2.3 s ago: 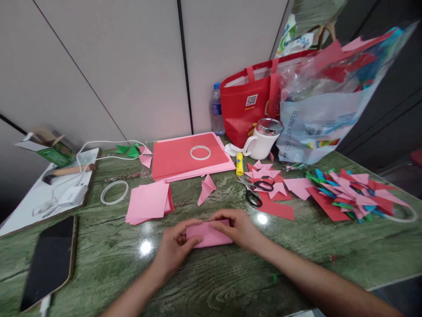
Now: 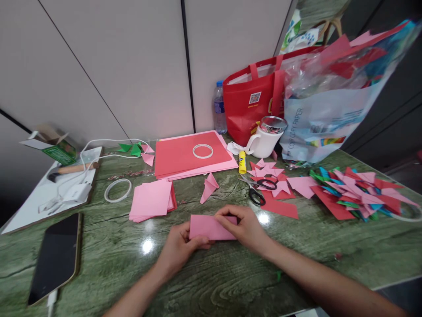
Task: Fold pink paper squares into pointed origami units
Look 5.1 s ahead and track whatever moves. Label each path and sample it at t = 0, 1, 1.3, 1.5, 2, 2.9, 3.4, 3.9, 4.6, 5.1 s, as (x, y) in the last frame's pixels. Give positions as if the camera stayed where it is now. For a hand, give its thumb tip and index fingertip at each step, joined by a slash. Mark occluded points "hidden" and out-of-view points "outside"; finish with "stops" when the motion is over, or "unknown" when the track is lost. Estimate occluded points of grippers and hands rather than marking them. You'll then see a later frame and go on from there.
pink origami paper sheet: (213, 227) (213, 232) (212, 229) (210, 227) (210, 226) (209, 225) (207, 223) (207, 223) (203, 219) (201, 218)
left hand: (213, 237)/(211, 230) (206, 234)/(213, 225) (202, 231)/(209, 221) (201, 229)/(207, 221) (200, 230)/(207, 219) (200, 229)/(204, 216) (199, 227)/(203, 216) (203, 232)/(203, 216) (201, 227)/(198, 211) (199, 221)/(181, 197)
right hand: (216, 217)/(215, 222) (215, 220)/(214, 223) (213, 235)/(212, 201) (213, 242)/(215, 193) (213, 238)/(213, 196) (212, 239)/(212, 206) (212, 236)/(212, 211) (212, 234)/(216, 214) (216, 227)/(215, 205) (216, 225)/(213, 203)

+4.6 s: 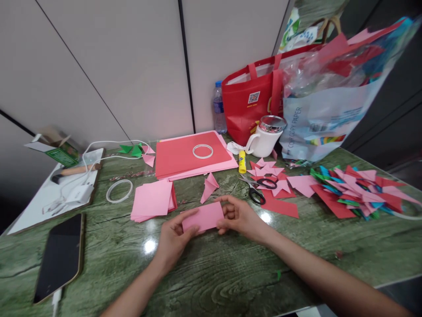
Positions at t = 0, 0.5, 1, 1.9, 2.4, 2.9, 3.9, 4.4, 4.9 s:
pink origami paper sheet: (203, 218) (202, 217) (211, 226) (210, 228) (219, 243) (211, 221) (213, 219) (213, 218) (218, 228)
left hand: (201, 226)/(199, 210) (199, 220)/(181, 197) (203, 228)/(196, 209) (199, 225)/(200, 212) (208, 234)/(210, 235) (200, 222)/(204, 216) (210, 235)/(210, 218) (205, 227)/(209, 219) (205, 226)/(205, 219)
right hand: (216, 226)/(215, 205) (216, 224)/(213, 202) (216, 222)/(213, 215) (214, 229)/(208, 217) (218, 215)/(219, 219) (222, 223)/(217, 227) (210, 229)/(209, 227) (212, 225)/(218, 211) (211, 226)/(223, 190)

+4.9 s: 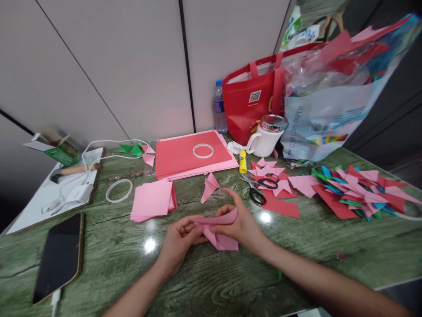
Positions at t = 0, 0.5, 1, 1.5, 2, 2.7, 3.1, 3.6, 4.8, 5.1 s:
pink origami paper sheet: (219, 229) (218, 229) (218, 230) (218, 231) (218, 226) (211, 219) stops
left hand: (205, 227)/(206, 219) (207, 228)/(208, 223) (208, 229)/(207, 224) (208, 229)/(206, 226) (210, 228)/(204, 228) (203, 224)/(194, 221) (203, 252)/(209, 240) (198, 255)/(209, 240) (210, 251)/(211, 239) (220, 263)/(212, 237)
right hand: (211, 227)/(223, 190) (213, 234)/(212, 205) (214, 236)/(212, 209) (215, 235)/(212, 212) (215, 223)/(217, 199) (220, 244)/(208, 234) (220, 243)/(209, 233) (220, 243)/(211, 232) (219, 244)/(209, 236) (221, 247)/(212, 240)

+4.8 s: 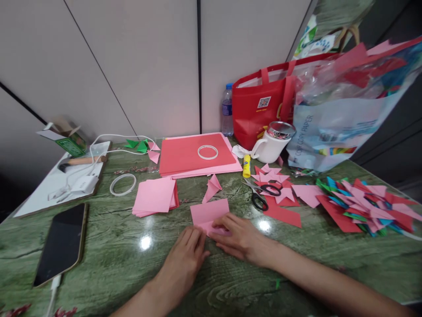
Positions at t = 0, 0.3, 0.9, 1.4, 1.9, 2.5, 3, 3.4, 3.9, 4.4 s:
pink origami paper sheet: (210, 217) (211, 219) (211, 219) (218, 245) (217, 249) stops
left hand: (208, 251)/(210, 240) (217, 264)/(211, 238) (224, 302)/(214, 239) (202, 259)/(205, 249) (201, 247)/(205, 245) (201, 247)/(203, 247) (195, 249)/(212, 237) (191, 248)/(210, 237) (194, 252)/(210, 241) (196, 252)/(210, 241)
right hand: (218, 245)/(209, 236) (220, 248)/(211, 240) (226, 246)/(223, 248) (212, 217)/(203, 202) (214, 222)/(209, 223) (221, 235)/(209, 233) stops

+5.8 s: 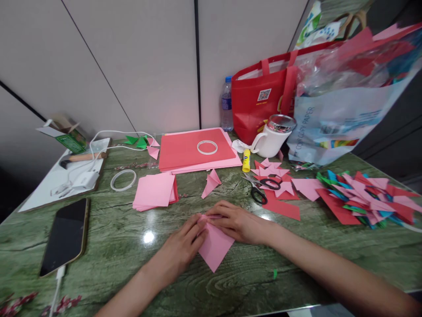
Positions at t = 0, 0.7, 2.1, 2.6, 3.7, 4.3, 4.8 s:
pink origami paper sheet: (214, 243) (214, 243) (217, 241) (218, 239) (212, 212) (207, 208) (210, 206)
left hand: (192, 243)/(209, 232) (191, 241)/(210, 227) (209, 225)/(211, 227) (210, 228)/(209, 219) (204, 211)/(200, 224) (206, 213)/(199, 226) (207, 213)/(207, 223)
right hand: (218, 229)/(205, 225) (218, 229)/(206, 224) (221, 218)/(224, 218) (217, 221)/(219, 215) (217, 217)/(217, 189) (218, 216)/(220, 194) (218, 217)/(215, 204)

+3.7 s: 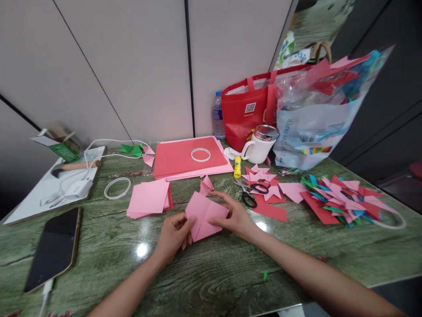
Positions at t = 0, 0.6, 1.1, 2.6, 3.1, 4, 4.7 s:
left hand: (198, 217)/(194, 229) (200, 218)/(193, 232) (201, 218)/(201, 228) (195, 219)/(195, 221) (191, 223)/(197, 219) (201, 226)/(201, 229) (198, 254)/(207, 237)
right hand: (210, 222)/(210, 195) (211, 220)/(212, 199) (211, 222)/(208, 209) (217, 215)/(217, 197) (214, 226)/(208, 224) (209, 224)/(210, 226) (210, 220)/(207, 222)

